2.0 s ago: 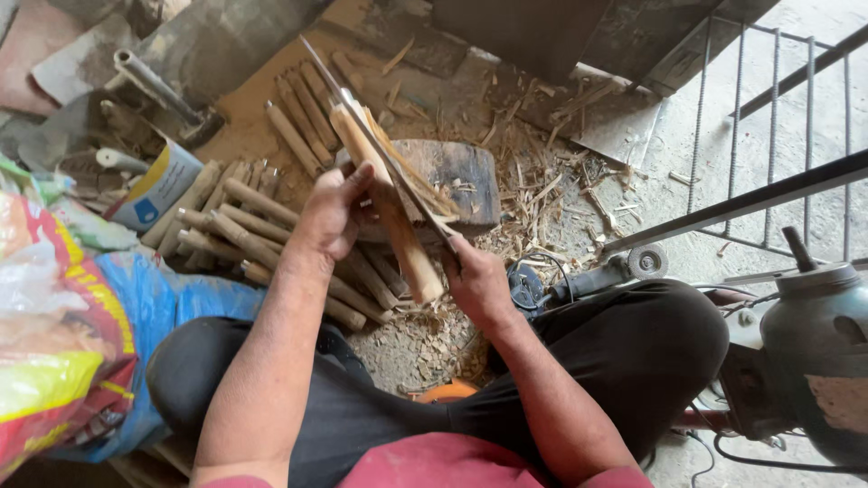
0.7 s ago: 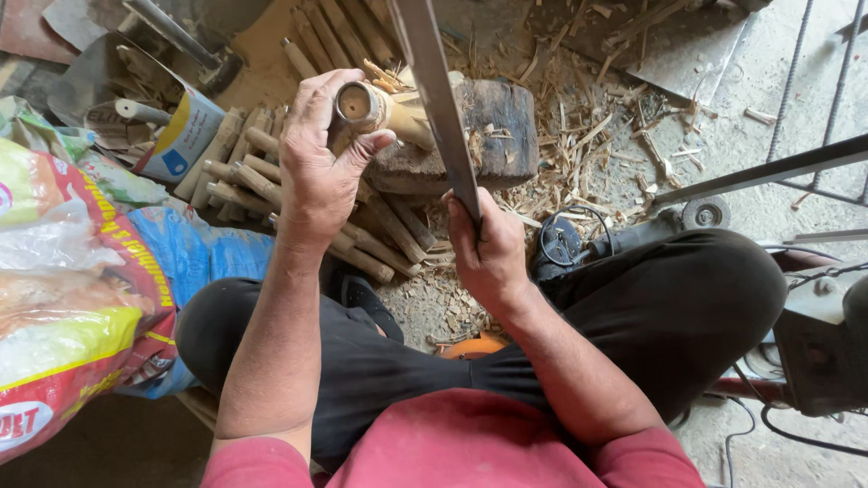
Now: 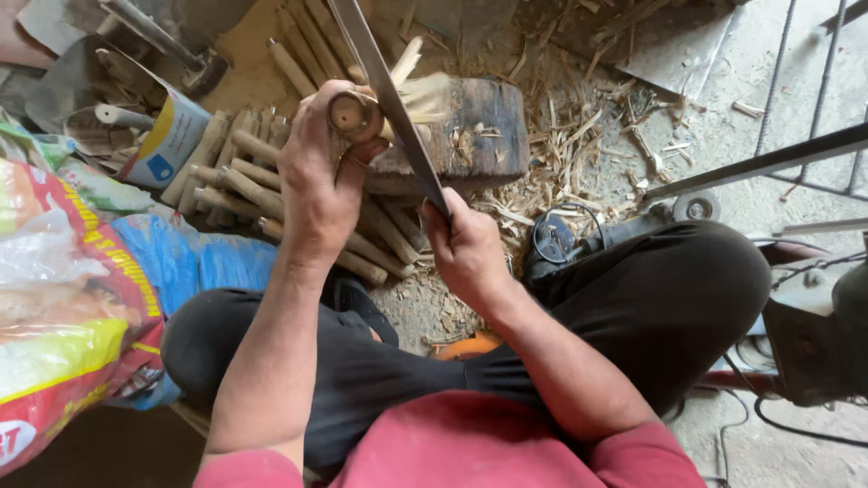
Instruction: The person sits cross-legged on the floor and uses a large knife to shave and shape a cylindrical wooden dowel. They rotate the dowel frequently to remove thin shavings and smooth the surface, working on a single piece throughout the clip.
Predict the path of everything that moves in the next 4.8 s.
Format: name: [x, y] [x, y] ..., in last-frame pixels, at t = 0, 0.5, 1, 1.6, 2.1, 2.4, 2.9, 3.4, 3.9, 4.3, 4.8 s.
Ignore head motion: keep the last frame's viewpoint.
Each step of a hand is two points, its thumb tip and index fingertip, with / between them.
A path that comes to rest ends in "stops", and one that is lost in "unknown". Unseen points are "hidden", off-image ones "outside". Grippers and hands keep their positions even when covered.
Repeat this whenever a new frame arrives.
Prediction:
wooden dowel with metal ring: [364, 119] [355, 122] [363, 112] [377, 124] [371, 111] [382, 119] [381, 114] [385, 124] [388, 83] [371, 122] [386, 119]
large knife with red handle: [399, 119] [404, 127] [418, 123] [419, 126] [427, 131] [488, 131] [424, 118] [423, 132] [433, 117] [431, 148] [425, 130]
left hand: [390, 121]/[361, 73] [391, 122]/[353, 71] [389, 134]/[341, 76] [404, 138]/[365, 90] [396, 130]/[361, 88] [399, 134]/[356, 90] [401, 137]/[368, 96] [406, 121]/[381, 77] [397, 129]/[366, 82] [399, 129]/[358, 77] [409, 145]/[360, 98]
right hand: [427, 200]/[425, 204] [423, 200]/[422, 205] [428, 198]/[425, 206] [435, 191]/[438, 197] [428, 196]/[425, 203] [463, 201]/[458, 200] [429, 198]/[428, 202] [444, 191]/[446, 192] [450, 191]/[452, 192] [441, 222]/[435, 230] [442, 192]/[443, 193]

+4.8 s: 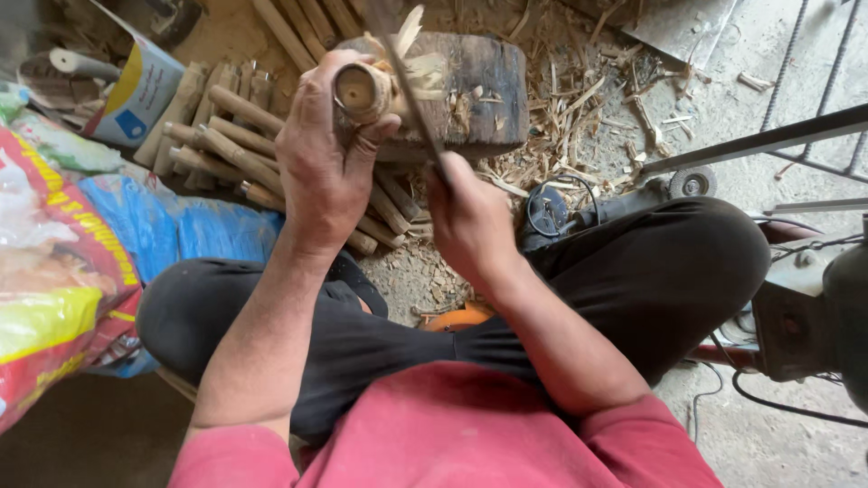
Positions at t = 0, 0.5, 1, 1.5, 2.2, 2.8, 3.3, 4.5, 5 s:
wooden dowel with metal ring: [370, 94] [354, 93] [354, 96] [349, 107] [363, 82] [340, 67] [347, 88] [364, 98] [362, 95]
large knife with red handle: [414, 106] [433, 111] [441, 119] [406, 124] [436, 109] [400, 105] [427, 117] [407, 109] [461, 109]
left hand: [396, 122]/[341, 69] [377, 117]/[328, 69] [379, 114]/[331, 66] [384, 106]/[335, 60] [384, 102]/[330, 48] [372, 83]/[323, 38] [341, 96]/[301, 40] [372, 123]/[330, 65] [375, 125]/[330, 73]
right hand: [433, 173]/[433, 174] [445, 193]/[439, 199] [449, 188]/[442, 189] [438, 182]/[439, 189] [436, 175]/[438, 180] [424, 159]/[434, 162] [450, 161]/[439, 179] [436, 192]/[435, 183] [444, 193]/[444, 186]

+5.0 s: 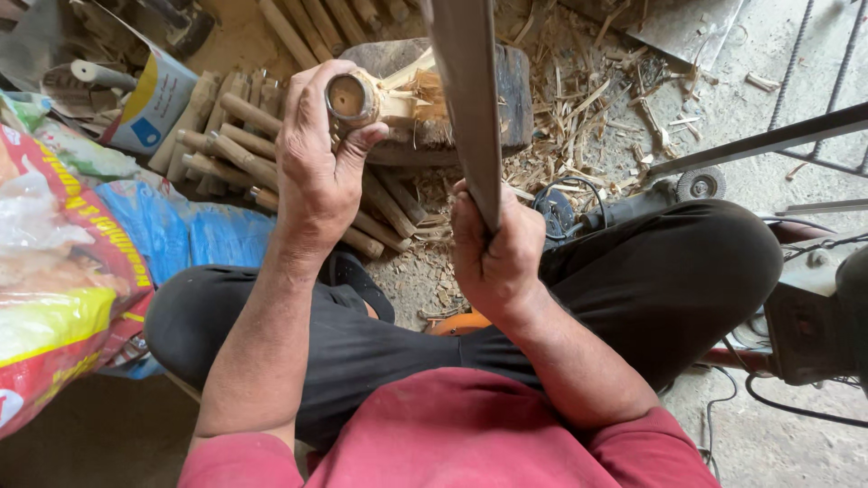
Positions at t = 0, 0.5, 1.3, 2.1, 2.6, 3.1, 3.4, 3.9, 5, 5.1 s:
wooden dowel with metal ring: [376, 102] [379, 90] [377, 103] [370, 116] [380, 102] [386, 99] [383, 82] [382, 78] [374, 86] [378, 68]
large knife with red handle: [473, 115] [446, 112] [434, 121] [425, 127] [468, 128] [421, 113] [435, 125] [429, 116] [476, 117] [503, 105]
left hand: [388, 131]/[345, 80] [389, 119]/[352, 76] [396, 116]/[345, 57] [392, 126]/[346, 78] [397, 131]/[355, 83] [405, 119]/[354, 63] [406, 119]/[363, 69] [398, 114]/[349, 54] [331, 86]/[290, 24] [342, 107]/[303, 55]
right hand: [456, 199]/[455, 191] [450, 190]/[450, 188] [446, 194]/[441, 180] [445, 189]/[444, 187] [453, 196]/[455, 194] [442, 174]/[446, 171] [450, 181]/[450, 179] [438, 181]/[450, 183] [479, 155]/[473, 170] [492, 151]/[485, 165]

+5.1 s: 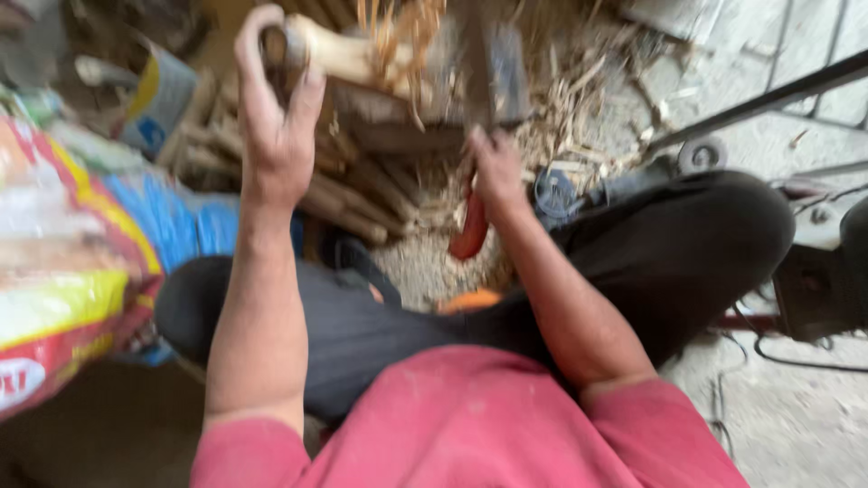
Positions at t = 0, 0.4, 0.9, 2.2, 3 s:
wooden dowel with metal ring: [350, 60] [355, 99] [362, 100] [369, 110] [371, 96]
large knife with red handle: [479, 95] [466, 98] [420, 106] [397, 99] [394, 89]
left hand: [320, 97]/[281, 52] [347, 125]/[308, 76] [376, 122]/[327, 77] [393, 131]/[360, 73] [394, 113]/[363, 62]
right hand: [472, 140]/[467, 154] [459, 173]/[444, 170] [438, 198]/[429, 182] [428, 178]/[423, 160] [425, 161]/[424, 155]

